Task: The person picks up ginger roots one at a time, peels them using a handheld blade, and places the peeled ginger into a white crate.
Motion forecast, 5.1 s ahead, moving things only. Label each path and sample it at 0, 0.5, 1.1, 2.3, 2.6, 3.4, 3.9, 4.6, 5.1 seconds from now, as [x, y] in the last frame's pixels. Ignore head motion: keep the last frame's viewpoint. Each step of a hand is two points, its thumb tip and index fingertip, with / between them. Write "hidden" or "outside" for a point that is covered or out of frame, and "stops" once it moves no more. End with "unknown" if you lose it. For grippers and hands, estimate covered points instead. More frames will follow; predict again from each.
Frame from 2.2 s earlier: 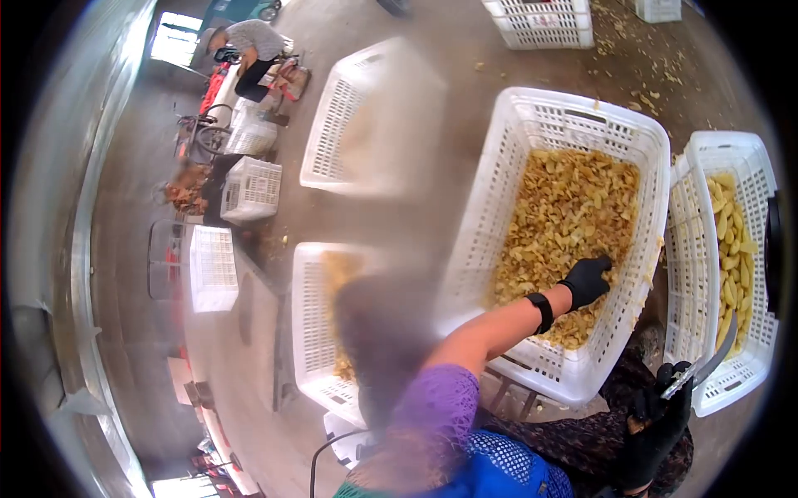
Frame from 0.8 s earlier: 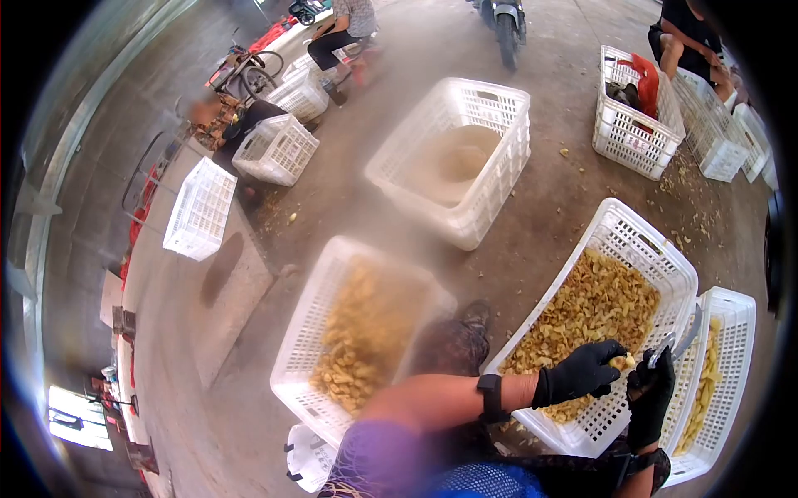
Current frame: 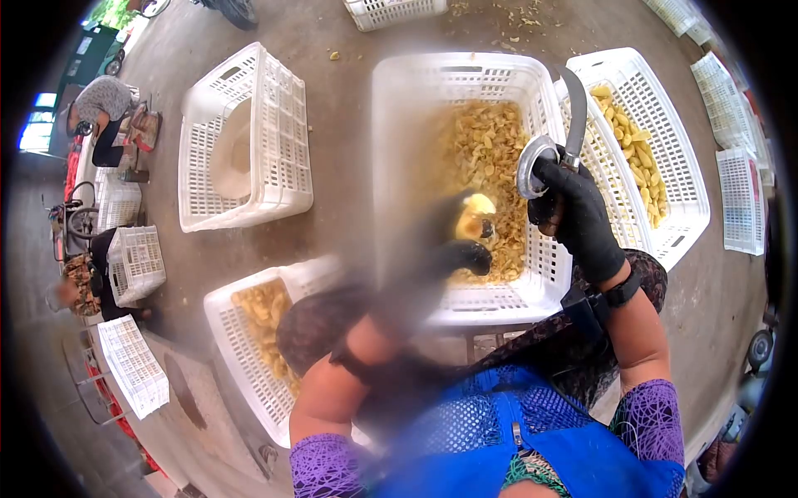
curved peeling knife with metal ring: [571, 157] [506, 229] [495, 236] [495, 226] [496, 226] [532, 179] [518, 187] [511, 211] [507, 216]
small ginger piece: [474, 215] [460, 210] [477, 213] [476, 216] [480, 226] [457, 209] [454, 208] [454, 211] [462, 214]
left hand: [478, 244]/[477, 195] [467, 236]/[463, 215] [476, 240]/[467, 216] [474, 240]/[467, 222] [472, 251]/[467, 235] [472, 240]/[468, 196] [470, 236]/[465, 193] [443, 226]/[452, 200] [464, 239]/[468, 201]
right hand: [541, 166]/[537, 170] [502, 231]/[510, 221] [495, 236]/[500, 226] [491, 231]/[497, 223] [494, 217]/[505, 207] [519, 198]/[511, 189] [511, 212]/[507, 194] [510, 226]/[510, 219] [507, 229]/[510, 230]

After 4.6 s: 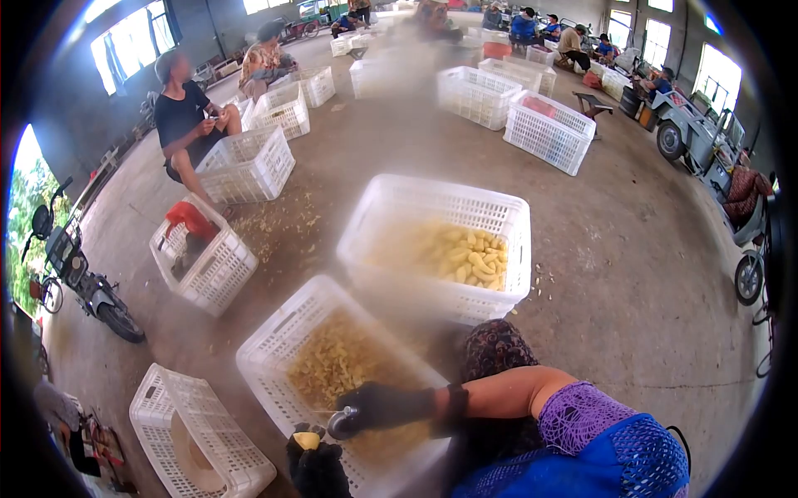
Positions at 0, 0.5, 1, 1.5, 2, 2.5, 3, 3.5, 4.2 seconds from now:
curved peeling knife with metal ring: [340, 413] [339, 419] [349, 416] [351, 431] [346, 409] [350, 428] [351, 421] [340, 424] [345, 412]
small ginger piece: [307, 439] [305, 441] [305, 442] [315, 438] [311, 445] [310, 439] [312, 441] [301, 446] [287, 451]
left hand: [306, 451]/[304, 434] [314, 452]/[305, 433] [317, 448]/[302, 428] [325, 454]/[329, 451] [316, 456]/[312, 442] [325, 451]/[325, 449] [322, 457]/[312, 443] [312, 450]/[298, 437] [294, 451]/[277, 442]
right hand: [344, 422]/[347, 416] [341, 427]/[352, 421] [346, 432]/[342, 427] [357, 423]/[352, 421] [353, 407]/[350, 403] [351, 420]/[349, 415] [356, 404]/[350, 402] [345, 422]/[341, 417] [350, 414]/[347, 409]

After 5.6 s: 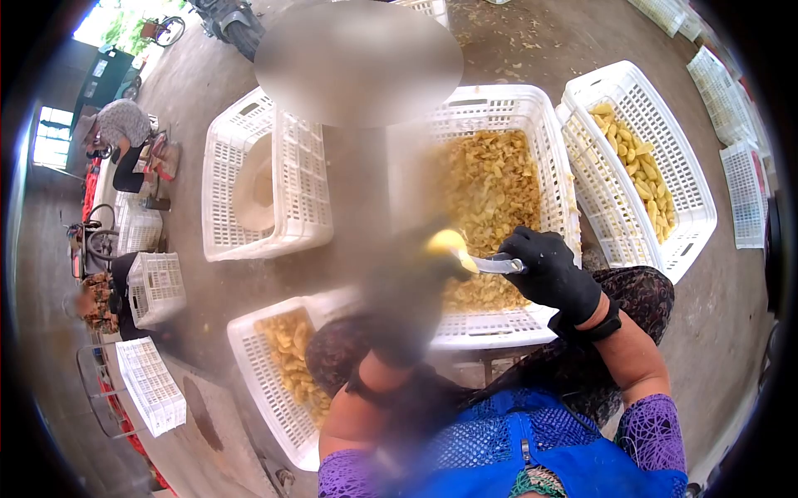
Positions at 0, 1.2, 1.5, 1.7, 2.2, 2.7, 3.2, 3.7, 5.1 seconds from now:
curved peeling knife with metal ring: [497, 265] [483, 268] [478, 269] [475, 268] [473, 266] [513, 240] [492, 260] [507, 238] [504, 258]
small ginger piece: [446, 244] [469, 254] [462, 258] [458, 258] [453, 258] [445, 241] stops
left hand: [450, 256]/[452, 228] [465, 257]/[459, 239] [461, 259]/[452, 246] [456, 259]/[447, 248] [455, 259]/[451, 240] [443, 250]/[438, 217] [444, 251]/[441, 222] stops
right hand: [505, 262]/[507, 255] [508, 265]/[508, 255] [503, 262]/[502, 250] [502, 261]/[499, 247] [510, 253]/[503, 244] [498, 253]/[506, 246] [510, 251]/[511, 246] [508, 243]/[514, 234] [502, 258]/[510, 252]

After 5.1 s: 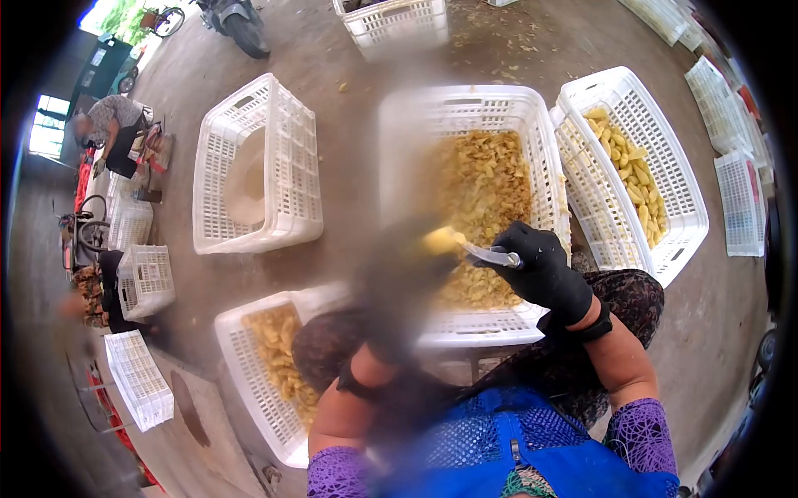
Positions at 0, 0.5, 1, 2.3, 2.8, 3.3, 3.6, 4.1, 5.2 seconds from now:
curved peeling knife with metal ring: [494, 256] [492, 262] [507, 228] [575, 181] [674, 186] [601, 218] [700, 159] [662, 190] hidden
small ginger piece: [440, 240] [460, 249] [457, 270] [522, 220] hidden hidden hidden hidden hidden
left hand: [438, 253]/[432, 221] [458, 255]/[460, 238] [454, 265]/[463, 258] [520, 227]/[520, 204] [492, 167]/[490, 136] [279, 364]/[280, 353] [304, 381]/[295, 370] [341, 332]/[322, 321] unknown
right hand: [492, 256]/[500, 250] [500, 255]/[502, 248] [512, 237]/[514, 230] [585, 204]/[582, 196] [668, 217]/[652, 204] [564, 219]/[570, 231] [679, 159]/[673, 166] [654, 191]/[655, 201] unknown

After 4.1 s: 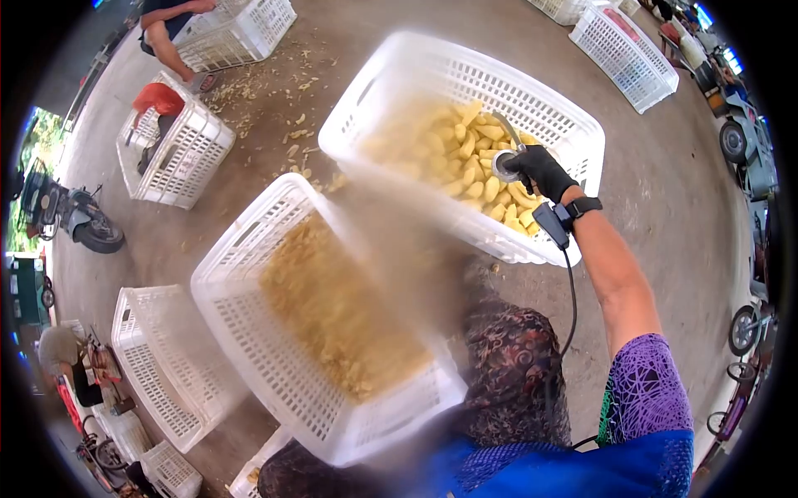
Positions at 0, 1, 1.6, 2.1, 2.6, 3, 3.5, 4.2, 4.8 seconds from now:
curved peeling knife with metal ring: [517, 147] hidden [475, 101] [429, 421] outside outside [364, 481] outside outside
long ginger piece: hidden hidden [429, 73] [271, 416] outside outside outside outside outside

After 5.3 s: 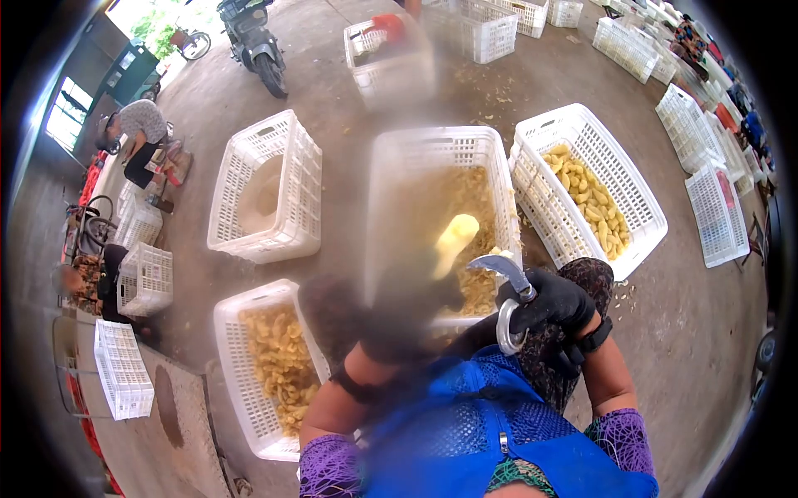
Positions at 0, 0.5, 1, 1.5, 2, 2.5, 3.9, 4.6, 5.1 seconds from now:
curved peeling knife with metal ring: [519, 281] [508, 265] [509, 247] [496, 275] [503, 276] [523, 259] [505, 279] [497, 270] [496, 281]
long ginger piece: [455, 242] [458, 238] [446, 241] [445, 242] [456, 245] [440, 242] [450, 249] [470, 255] [465, 251]
left hand: [444, 289]/[456, 262] [446, 270]/[451, 249] [431, 265]/[435, 243] [428, 271]/[432, 247] [442, 279]/[445, 243] [421, 270]/[423, 244] [458, 296]/[459, 260] [482, 307]/[479, 306] [478, 308]/[477, 308]
right hand: [514, 326]/[502, 302] [503, 282]/[509, 269] [520, 259]/[521, 250] [489, 290]/[501, 280] [496, 291]/[501, 280] [508, 267]/[513, 256] [489, 294]/[495, 285] [516, 264]/[514, 253] [497, 280]/[505, 271]

